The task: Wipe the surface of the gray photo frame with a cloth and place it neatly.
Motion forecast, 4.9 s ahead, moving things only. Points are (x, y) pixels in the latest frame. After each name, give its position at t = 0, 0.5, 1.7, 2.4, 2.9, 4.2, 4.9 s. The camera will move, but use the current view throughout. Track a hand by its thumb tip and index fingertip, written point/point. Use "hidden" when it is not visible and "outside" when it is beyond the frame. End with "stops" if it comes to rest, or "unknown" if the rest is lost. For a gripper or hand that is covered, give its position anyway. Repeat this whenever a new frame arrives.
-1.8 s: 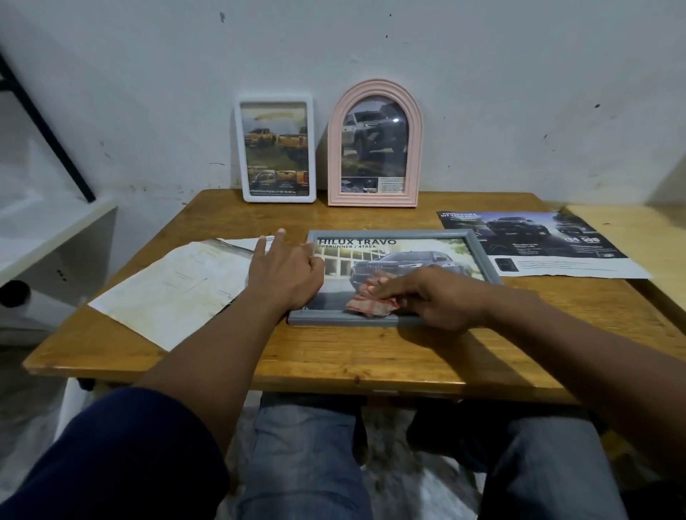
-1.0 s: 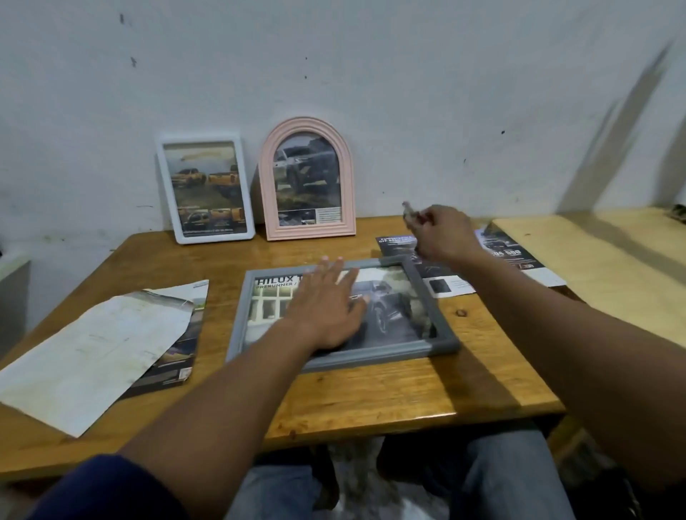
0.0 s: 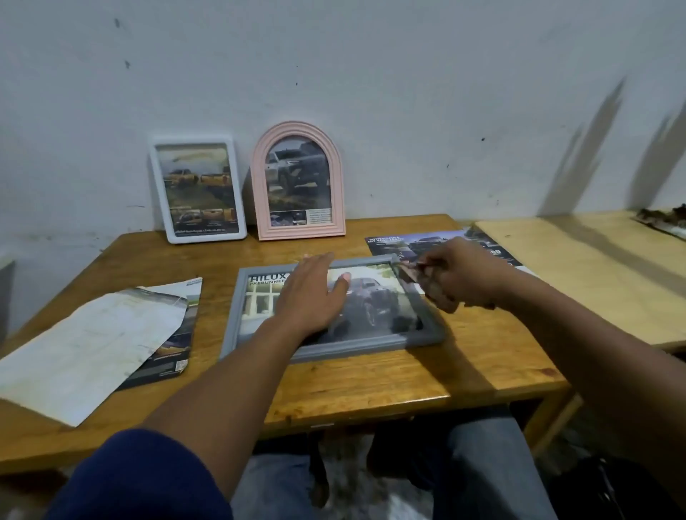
gray rectangular photo frame: (337, 306) (323, 306) (344, 312) (343, 310) (347, 310) (339, 308) (364, 222)
red checked cloth: (427, 284) (242, 278) (272, 264) (245, 332) (299, 356) (477, 316) (477, 316)
left hand: (346, 274)/(331, 251) (242, 298)/(236, 293) (214, 286)/(230, 279) (239, 284)/(255, 283) (259, 294)/(253, 272) (258, 304)/(240, 300) (271, 221)/(256, 206)
right hand: (434, 269)/(422, 279) (263, 283)/(239, 275) (277, 275)/(274, 278) (231, 334)/(229, 309) (310, 376)/(294, 351) (401, 287)/(417, 297) (446, 212)/(454, 229)

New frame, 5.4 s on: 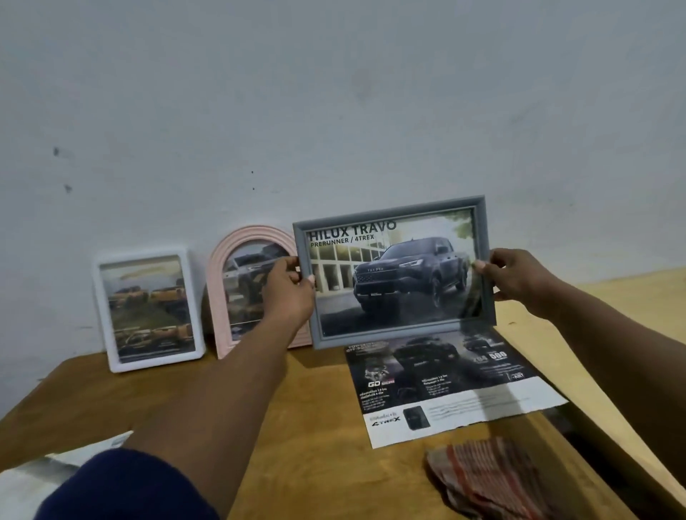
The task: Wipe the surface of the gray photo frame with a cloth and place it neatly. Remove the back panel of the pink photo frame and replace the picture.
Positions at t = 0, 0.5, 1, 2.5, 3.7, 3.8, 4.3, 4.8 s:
pink arched photo frame: (253, 289) (253, 289) (253, 289) (266, 323) (224, 475) (221, 489) (253, 495) (261, 494)
brown arched back panel: hidden hidden hidden hidden hidden (236, 461) (259, 480) (265, 485)
arched brochure cutout printed on both sides: (251, 287) (251, 287) (251, 287) (266, 320) hidden hidden hidden hidden
left hand: (309, 277)/(301, 260) (341, 276)/(315, 244) (354, 282)/(320, 243) (205, 326)/(211, 335) (165, 342)/(209, 374) (162, 348)/(194, 378) (181, 439)/(179, 459) (186, 423)/(198, 407)
right hand: (476, 262)/(480, 278) (458, 265)/(460, 275) (451, 269)/(468, 259) (328, 300)/(327, 319) (178, 352)/(202, 375) (185, 370)/(202, 393) (241, 426)/(256, 396) (218, 408)/(239, 385)

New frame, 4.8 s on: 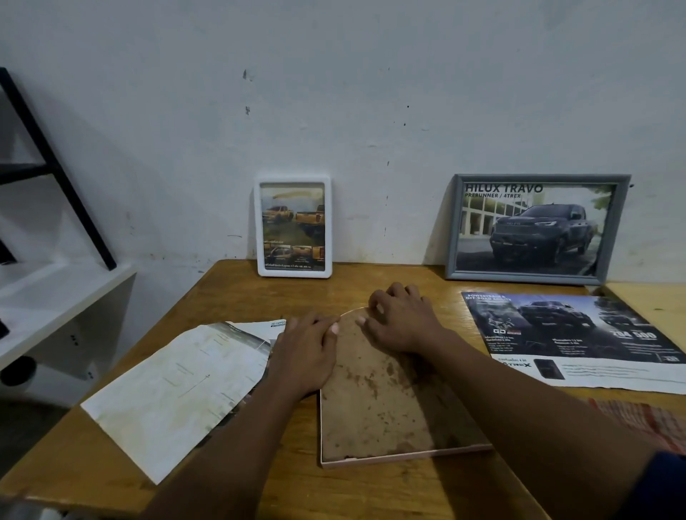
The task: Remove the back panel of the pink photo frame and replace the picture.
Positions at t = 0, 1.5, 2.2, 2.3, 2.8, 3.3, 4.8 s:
pink arched photo frame: (397, 391) (379, 452) (323, 425) (328, 412) (353, 368) stops
brown arched back panel: (392, 388) (376, 371) (412, 336) (439, 348) (508, 458) (520, 470) (522, 445)
arched picture with stained white back: (177, 395) (177, 395) (177, 395) (177, 395) (177, 395) (177, 395) (214, 371)
left hand: (335, 322)/(337, 314) (323, 272)/(327, 302) (322, 325)/(325, 320) (321, 322)/(323, 312) (339, 336)/(331, 327) (371, 359)/(353, 328) (179, 371)/(136, 351)
right hand: (357, 317)/(369, 305) (369, 257)/(386, 273) (411, 205)/(422, 238) (421, 217)/(437, 249) (461, 333)/(480, 341) (436, 396)/(434, 363) (257, 354)/(265, 348)

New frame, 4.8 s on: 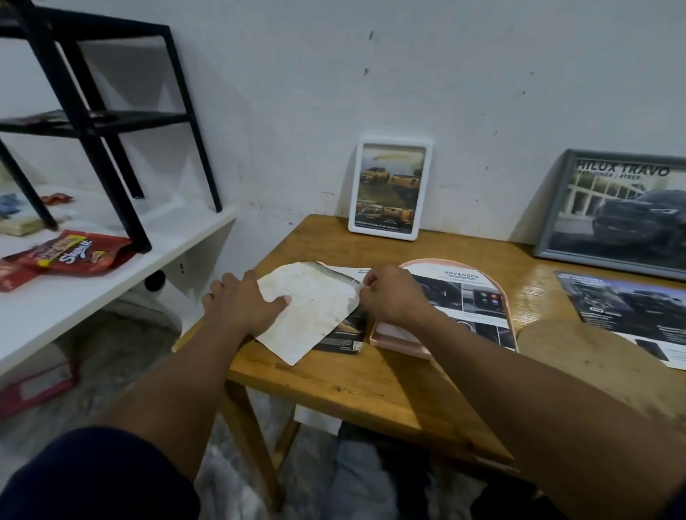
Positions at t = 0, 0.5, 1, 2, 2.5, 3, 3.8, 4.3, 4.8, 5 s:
arched brochure cutout printed on both sides: (456, 306) (443, 311) (450, 309) (612, 272) outside outside outside stops
arched picture with stained white back: (300, 309) (272, 306) (272, 306) (272, 306) (272, 306) (272, 306) (303, 313) (304, 315) (348, 252) (422, 262)
left hand: (290, 294)/(253, 275) (421, 297)/(403, 272) (431, 311)/(407, 279) (540, 260)/(530, 239) (640, 312)/(615, 278) (639, 315)/(622, 294) (320, 286)/(297, 266) (284, 288)/(255, 277) (303, 218)/(307, 225) (382, 240)/(375, 232)
right hand: (360, 290)/(363, 287) (481, 294)/(502, 286) (459, 291)/(494, 282) (648, 230)/(642, 223) (675, 299)/outside (670, 313)/(658, 299) (353, 285)/(364, 286) (331, 301)/(353, 289) (396, 235)/(404, 215) (476, 231)/(474, 212)

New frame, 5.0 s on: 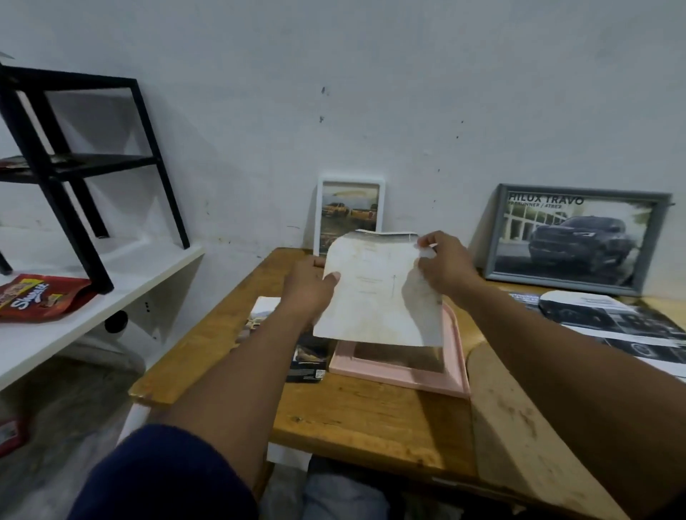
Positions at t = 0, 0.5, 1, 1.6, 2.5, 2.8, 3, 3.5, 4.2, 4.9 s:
brown arched back panel: (536, 429) (536, 429) (536, 429) (536, 429) (569, 422) (569, 367) (485, 324) (402, 327) (406, 347) (405, 350)
arched picture with stained white back: (377, 289) (393, 340) (399, 336) (425, 340) (440, 349) (440, 349) (440, 349) hidden hidden hidden
left hand: (338, 271)/(331, 264) (363, 320)/(353, 307) (369, 331)/(366, 306) (389, 319)/(393, 307) (546, 386)/(504, 331) (546, 327)/(502, 284) (471, 281)/(436, 244) (399, 294)/(376, 260) (398, 317)/(379, 295) (401, 318)/(383, 301)
right hand: (422, 259)/(420, 241) (426, 321)/(429, 301) (404, 324)/(413, 312) (444, 318)/(452, 305) (565, 333)/(584, 331) (586, 272)/(586, 280) (519, 262)/(513, 259) (440, 282)/(438, 266) (429, 310)/(432, 305) (424, 311)/(430, 305)

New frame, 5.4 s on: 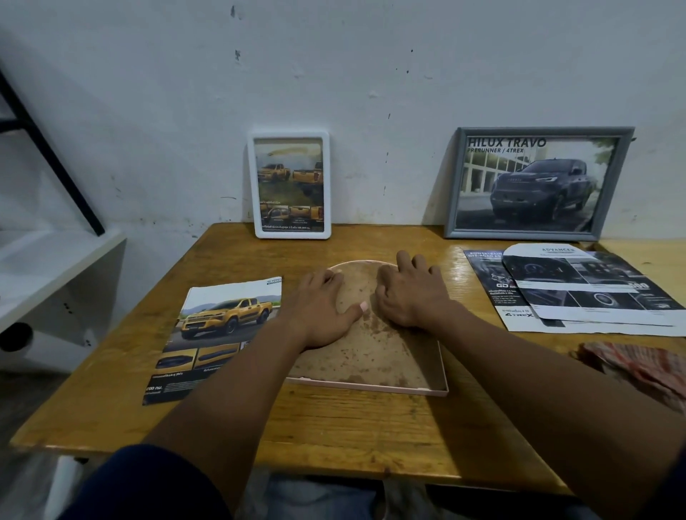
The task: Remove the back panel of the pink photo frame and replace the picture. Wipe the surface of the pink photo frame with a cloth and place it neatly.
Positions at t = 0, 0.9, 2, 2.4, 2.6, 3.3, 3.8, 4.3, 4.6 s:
red checked cloth: (641, 371) (641, 371) (641, 371) (641, 371) (641, 371) (641, 371) (684, 384) (561, 322) (416, 261)
pink arched photo frame: (368, 331) (378, 330) (388, 288) (409, 309) (410, 316) (415, 327) (439, 337) (435, 334) (430, 329)
arched picture with stained white back: hidden hidden (419, 288) (414, 307) (411, 313) (422, 326) (455, 341) (444, 338) (434, 328)
left hand: (363, 300)/(342, 271) (345, 300)/(335, 303) (385, 198)/(369, 219) (347, 276)/(343, 305) (347, 289)/(344, 315) (369, 309)/(361, 293) (420, 325)/(391, 288) (380, 308)/(367, 276) (366, 301)/(365, 271)
right hand: (375, 283)/(383, 273) (418, 288)/(433, 287) (446, 183)/(424, 201) (430, 287)/(433, 280) (440, 302)/(443, 286) (449, 313)/(447, 292) (551, 347)/(566, 304) (560, 338)/(562, 306) (417, 263)/(411, 255)

